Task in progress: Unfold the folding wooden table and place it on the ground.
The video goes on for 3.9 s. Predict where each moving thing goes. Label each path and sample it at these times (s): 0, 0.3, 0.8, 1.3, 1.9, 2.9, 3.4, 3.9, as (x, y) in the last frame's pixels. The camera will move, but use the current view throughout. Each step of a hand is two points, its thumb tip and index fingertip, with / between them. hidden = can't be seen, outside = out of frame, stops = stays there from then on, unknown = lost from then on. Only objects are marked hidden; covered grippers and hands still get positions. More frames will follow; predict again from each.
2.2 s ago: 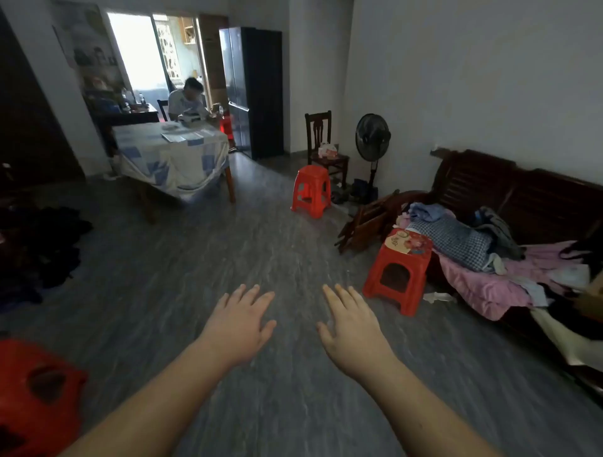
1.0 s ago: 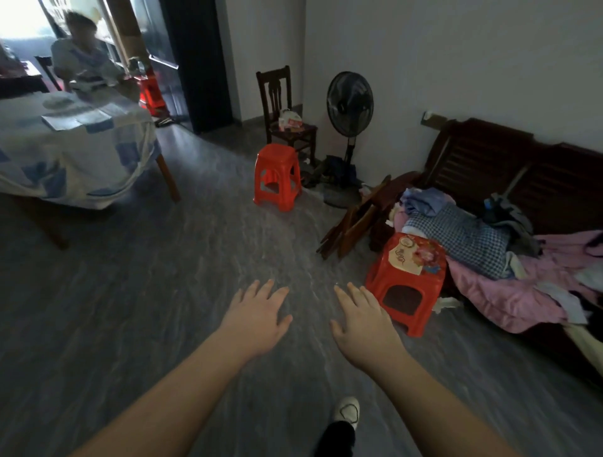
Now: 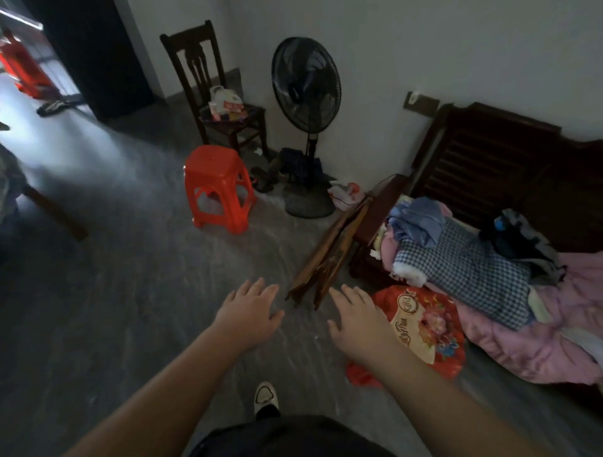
folding wooden table: (329, 253) (329, 253) (329, 253) (329, 253) (336, 252) (317, 237) (308, 236) (277, 256)
left hand: (283, 307)/(277, 278) (295, 249)/(293, 230) (334, 208)/(332, 198) (349, 220)/(344, 217) (346, 233)/(346, 234) (309, 210)/(311, 216) (301, 210)/(304, 217) (268, 242)/(273, 251)
right hand: (328, 316)/(333, 281) (335, 260)/(342, 237) (362, 214)/(367, 201) (362, 226)/(366, 221) (351, 225)/(356, 222) (320, 196)/(313, 198) (312, 192)/(304, 194) (273, 211)/(265, 215)

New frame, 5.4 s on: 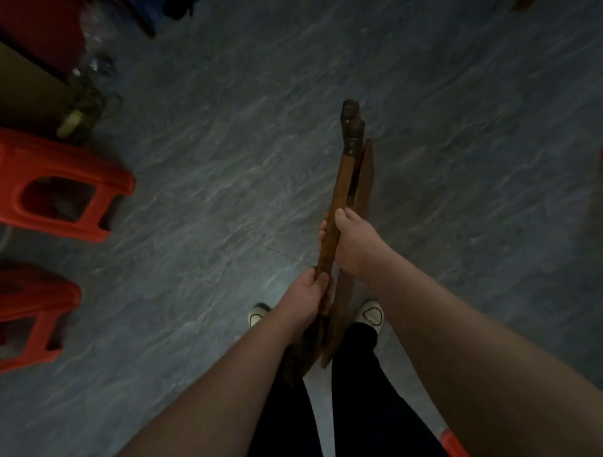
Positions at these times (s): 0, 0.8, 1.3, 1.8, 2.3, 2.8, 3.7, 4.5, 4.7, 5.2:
folding wooden table: (339, 236) (296, 232) (293, 239) (293, 246) (293, 271) (287, 290) (297, 298) (299, 306) (296, 310) (288, 326)
left hand: (324, 274)/(332, 286) (299, 259)/(304, 265) (294, 270)/(300, 277) (297, 301)/(302, 288) (276, 335)/(287, 323) (270, 357)/(275, 330) (292, 330)/(285, 306) (256, 328)/(253, 308) (233, 326)/(237, 309) (203, 333)/(216, 311)
right hand: (336, 213)/(324, 216) (304, 209)/(297, 214) (298, 223)/(290, 228) (300, 272)/(301, 259) (300, 339)/(290, 321) (295, 370)/(294, 352) (302, 330)/(309, 311) (350, 344)/(352, 325) (362, 349)/(364, 329) (374, 366)/(373, 341)

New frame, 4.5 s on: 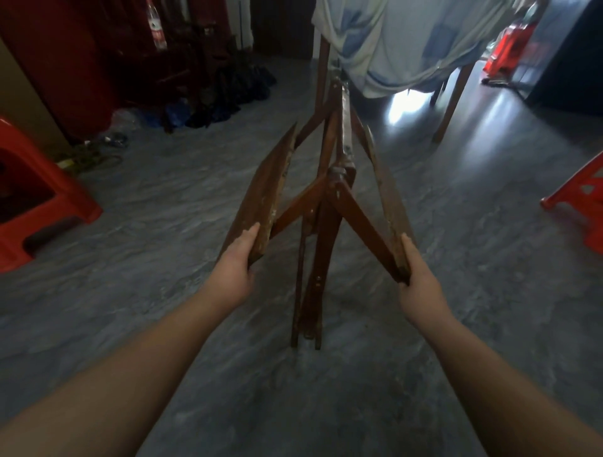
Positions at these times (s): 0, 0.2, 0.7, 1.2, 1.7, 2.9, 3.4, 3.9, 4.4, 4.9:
folding wooden table: (330, 198) (330, 187) (330, 166) (319, 144) (307, 132) (282, 124) (255, 135) (248, 152) (248, 175) (254, 190)
left hand: (256, 264)/(257, 224) (220, 253)/(239, 204) (182, 211)/(220, 157) (151, 185)/(199, 131) (121, 162)/(178, 108) (184, 185)/(226, 121) (177, 213)/(212, 150) (202, 234)/(225, 173) (221, 265)/(237, 203) (243, 289)/(254, 226)
right hand: (404, 283)/(404, 233) (427, 272)/(425, 223) (463, 249)/(450, 193) (486, 224)/(457, 162) (481, 215)/(449, 153) (379, 211)/(353, 149) (340, 220)/(317, 159) (327, 230)/(302, 173) (309, 255)/(286, 197) (299, 278)/(285, 221)

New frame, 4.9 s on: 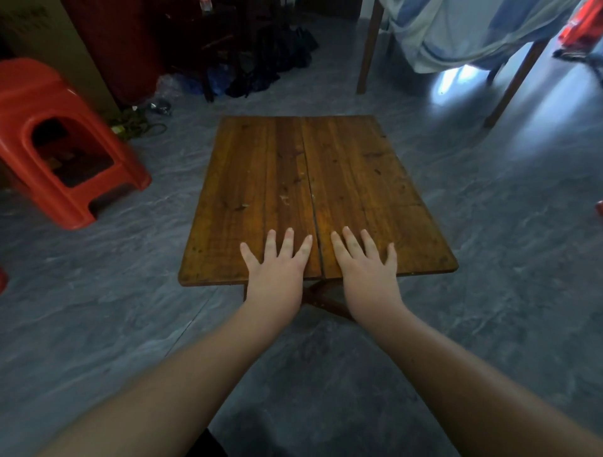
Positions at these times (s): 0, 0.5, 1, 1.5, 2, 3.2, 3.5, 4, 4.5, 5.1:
folding wooden table: (311, 191) (313, 195) (316, 200) (317, 197) (317, 202) (316, 207) (317, 229) (302, 286) (258, 345) (271, 315)
left hand: (293, 280)/(308, 226) (302, 281)/(312, 237) (307, 289)/(315, 243) (326, 293)/(315, 252) (323, 287)/(313, 254) (302, 303)/(325, 249) (274, 354)/(311, 286) outside/(263, 390) outside outside/(144, 430)
right hand: (345, 276)/(337, 224) (344, 282)/(340, 234) (346, 286)/(342, 242) (344, 296)/(345, 250) (341, 288)/(345, 256) (353, 303)/(342, 243) (335, 352)/(333, 280) outside/(290, 390) outside outside

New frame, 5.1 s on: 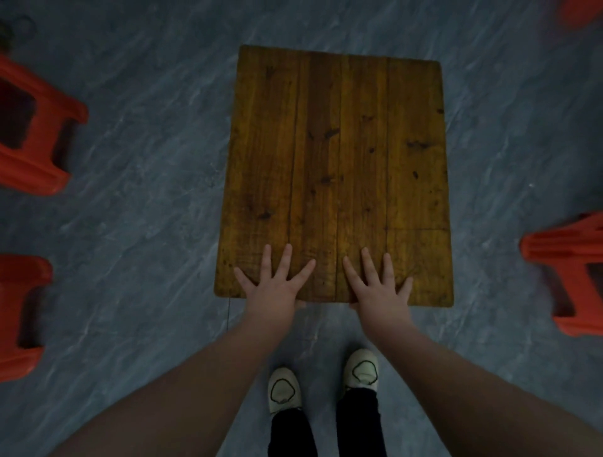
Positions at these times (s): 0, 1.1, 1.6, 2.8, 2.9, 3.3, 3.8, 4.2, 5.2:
folding wooden table: (337, 172) (345, 56) (347, 37) (345, 43) stops
left hand: (306, 296)/(313, 256) (318, 145)/(326, 111) (324, 118)/(327, 85) (322, 106)/(327, 81) (322, 88)/(325, 64) (333, 12)/outside (333, 15)/outside (331, 15)/outside outside
right hand: (352, 297)/(348, 253) (362, 152)/(357, 107) (363, 130)/(359, 83) (365, 127)/(361, 91) (360, 108)/(363, 83) (367, 21)/outside (364, 23)/(372, 4) (364, 21)/outside outside

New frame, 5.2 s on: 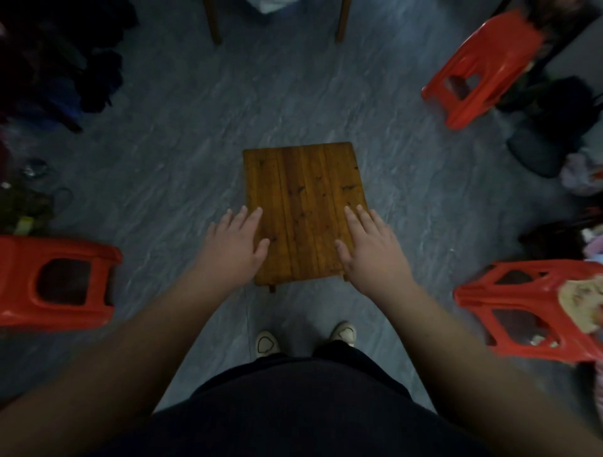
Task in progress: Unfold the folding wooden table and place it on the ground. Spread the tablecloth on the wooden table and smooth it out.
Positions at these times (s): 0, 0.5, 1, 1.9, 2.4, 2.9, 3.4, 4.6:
left hand: (267, 236)/(256, 204) (405, 217)/(393, 178) (574, 184)/(561, 150) outside outside outside outside outside
right hand: (338, 239)/(349, 207) (468, 232)/(483, 198) outside outside outside outside outside outside

